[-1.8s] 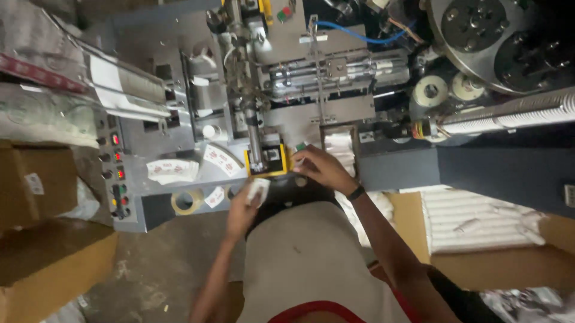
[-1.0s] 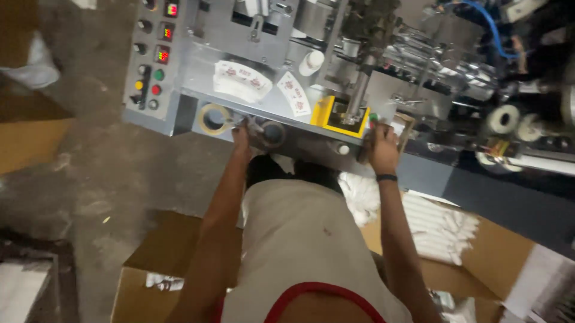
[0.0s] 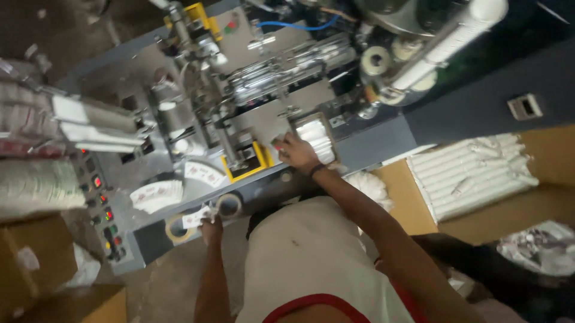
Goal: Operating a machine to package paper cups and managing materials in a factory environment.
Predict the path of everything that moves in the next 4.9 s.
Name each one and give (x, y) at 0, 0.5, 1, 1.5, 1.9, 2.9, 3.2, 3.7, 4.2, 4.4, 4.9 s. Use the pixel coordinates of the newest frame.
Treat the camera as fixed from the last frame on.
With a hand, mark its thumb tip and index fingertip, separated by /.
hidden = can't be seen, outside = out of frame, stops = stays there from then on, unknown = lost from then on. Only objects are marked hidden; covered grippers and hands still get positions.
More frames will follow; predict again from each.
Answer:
stack of nested paper cups: (445, 49) (445, 49) outside (283, 176) (274, 182) (300, 171) (302, 168) (284, 174) (299, 183) (302, 180) (297, 175)
single paper cup: hidden hidden hidden hidden hidden (308, 151) (314, 140) (376, 82) stops
left hand: (220, 210)/(202, 214) (234, 219)/(235, 217) (263, 205)/(258, 198) (272, 162)/(252, 134) (249, 163)/(245, 157) (297, 190)/(290, 161) (299, 191)/(290, 162) (291, 186)/(280, 163) (297, 183)/(294, 164) (292, 179)/(298, 171) (248, 179)/(261, 176)
right hand: (279, 154)/(275, 141) (422, 73)/(466, 57) (488, 9)/outside (306, 206)/(292, 169) (304, 199)/(296, 171) (317, 161)/(317, 134) (321, 151)/(327, 125) (365, 89)/(380, 73) (337, 144)/(337, 128) (317, 160)/(309, 146) (290, 198)/(283, 179)

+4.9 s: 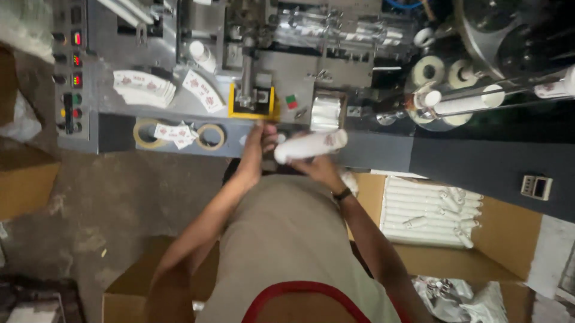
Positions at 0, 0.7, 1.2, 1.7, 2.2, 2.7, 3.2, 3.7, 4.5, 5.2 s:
stack of nested paper cups: (310, 146) (272, 138) (304, 151) (291, 145) (292, 149) (292, 149) (292, 149) (292, 149) (292, 149) hidden
stack of nested paper cups: hidden (482, 102) (482, 102) (482, 102) (482, 102) (512, 91) outside (379, 147) (331, 167) (293, 151)
left hand: (257, 125)/(270, 128) (207, 142)/(213, 146) (197, 140)/(203, 143) (198, 144)/(201, 147) (230, 139)/(233, 141) (257, 135)/(261, 137) (310, 125)/(311, 106) (320, 130)/(331, 134) (255, 131)/(269, 142) (176, 151)/(187, 156)
right hand: (290, 163)/(293, 142) (273, 144)/(282, 130) (295, 149)/(310, 144) (284, 147)/(296, 137) (413, 134)/(420, 134) (459, 107)/(480, 88) (544, 120)/outside (367, 158)/(385, 126) (308, 170)/(325, 154) (286, 151)/(297, 143)

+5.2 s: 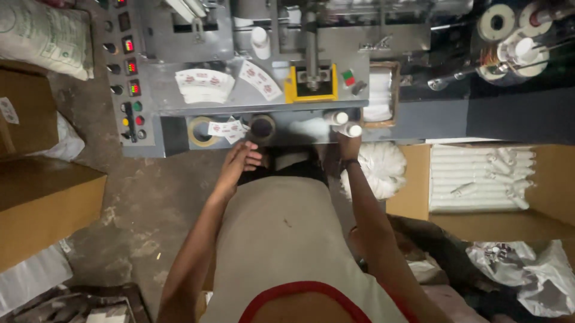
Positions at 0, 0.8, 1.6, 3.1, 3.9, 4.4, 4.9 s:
fan-shaped printed cup blank: (261, 80) (256, 73) (194, 87) hidden hidden hidden hidden
fan-shaped printed cup blank: hidden hidden (224, 81) (255, 80) (177, 85) (180, 77) hidden
fan-shaped printed cup blank: hidden hidden hidden hidden (227, 77) (227, 77) (253, 78)
left hand: (247, 144)/(256, 148) (224, 139)/(228, 139) (179, 95)/(189, 78) (194, 96)/(194, 77) (178, 92)/(187, 69) (177, 79)/(189, 77) (193, 96)/(200, 84)
right hand: (338, 132)/(348, 122) (258, 91)/(261, 73) (189, 119)/(185, 92) (256, 95)/(262, 80) (177, 117)/(173, 82) (200, 100)/(203, 92) (253, 91)/(261, 74)

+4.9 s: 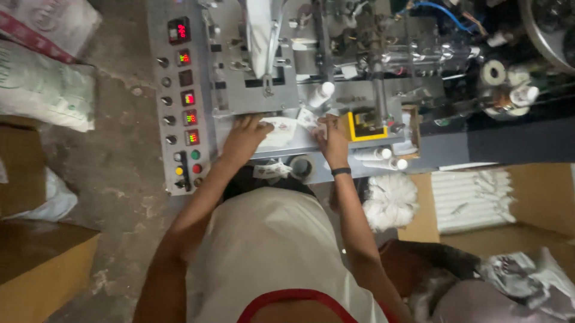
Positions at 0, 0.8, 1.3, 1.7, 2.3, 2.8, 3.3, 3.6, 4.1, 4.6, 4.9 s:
fan-shaped printed cup blank: (312, 122) (287, 135) (281, 131) (280, 120) hidden hidden hidden hidden hidden hidden hidden
fan-shaped printed cup blank: hidden (321, 125) (321, 125) (321, 125) (321, 118) (289, 133) (276, 115) hidden hidden hidden hidden
fan-shaped printed cup blank: hidden hidden hidden hidden hidden (320, 124) (320, 124) (310, 122) (308, 124) (283, 125) (273, 108)
left hand: (263, 140)/(271, 129) (292, 138)/(292, 125) (293, 135)/(291, 133) (271, 137)/(273, 123) (272, 134)/(272, 113) (290, 140)/(292, 128) (276, 123)/(271, 104) (267, 137)/(271, 124) (285, 136)/(280, 115) (286, 135)/(290, 120) (279, 119)/(281, 110)
right hand: (313, 133)/(322, 118) (290, 161)/(291, 135) (286, 152)/(300, 150) (286, 133)/(291, 114) (321, 134)/(328, 119) (287, 159)/(288, 140) (280, 128)/(283, 107) (312, 134)/(315, 121) (314, 142)/(318, 123) (287, 151)/(290, 135) (283, 132)/(292, 122)

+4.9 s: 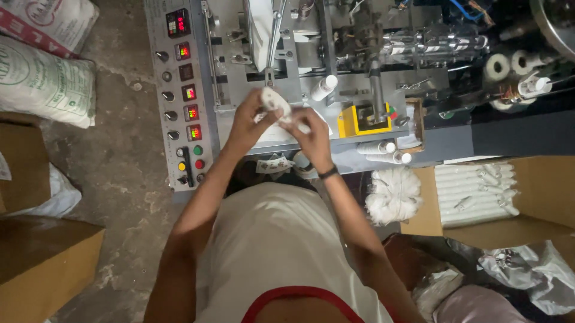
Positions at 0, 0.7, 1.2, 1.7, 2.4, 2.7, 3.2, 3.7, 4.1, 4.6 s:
thick stack of fan-shaped cup blanks: (274, 133) (274, 133) (274, 133) (274, 133) (268, 128) (276, 152) (283, 148) (276, 134) (271, 134) (249, 128)
fan-shaped printed cup blank: (319, 121) (315, 126) (293, 135) (283, 124) hidden hidden hidden hidden hidden hidden
left hand: (282, 114)/(283, 104) (273, 128)/(273, 113) (296, 134)/(293, 122) (288, 126)/(287, 120) (266, 129)/(255, 115) (276, 167)/(271, 165) (275, 169)/(265, 144) (268, 153)/(266, 115) (277, 158)/(255, 120) (273, 155)/(235, 118)
right hand: (286, 127)/(294, 117) (315, 141)/(323, 125) (299, 152)/(296, 131) (289, 141)/(297, 137) (275, 131)/(285, 113) (267, 140)/(268, 132) (289, 161)/(283, 124) (277, 154)/(289, 112) (280, 157)/(277, 113) (249, 142)/(256, 100)

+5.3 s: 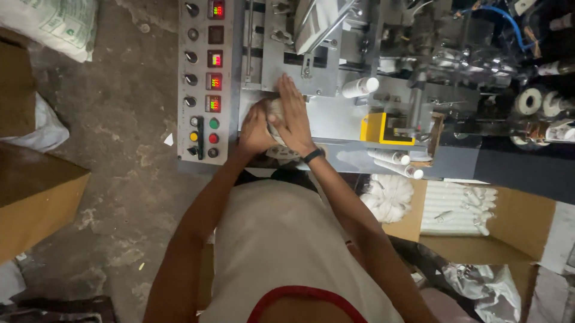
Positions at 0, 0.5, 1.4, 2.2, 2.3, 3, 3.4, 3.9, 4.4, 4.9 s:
thick stack of fan-shaped cup blanks: (275, 121) (279, 122) (283, 120) (283, 121) (284, 121) (284, 122) (285, 119) (282, 120) (292, 130) (298, 128)
left hand: (288, 135)/(269, 98) (278, 132)/(269, 101) (280, 122)/(268, 97) (289, 133)/(268, 97) (290, 134)/(268, 96) (288, 136)/(268, 100) (286, 136)/(267, 99) (287, 137)/(271, 98) (273, 144)/(275, 104) (288, 144)/(307, 109)
right hand: (267, 117)/(281, 79) (267, 144)/(283, 116) (271, 165)/(274, 141) (278, 177)/(277, 154) (280, 179)/(279, 156) (291, 183)/(286, 163) (301, 170)/(294, 155) (283, 145)/(285, 94) (297, 152)/(306, 110) (289, 143)/(309, 104)

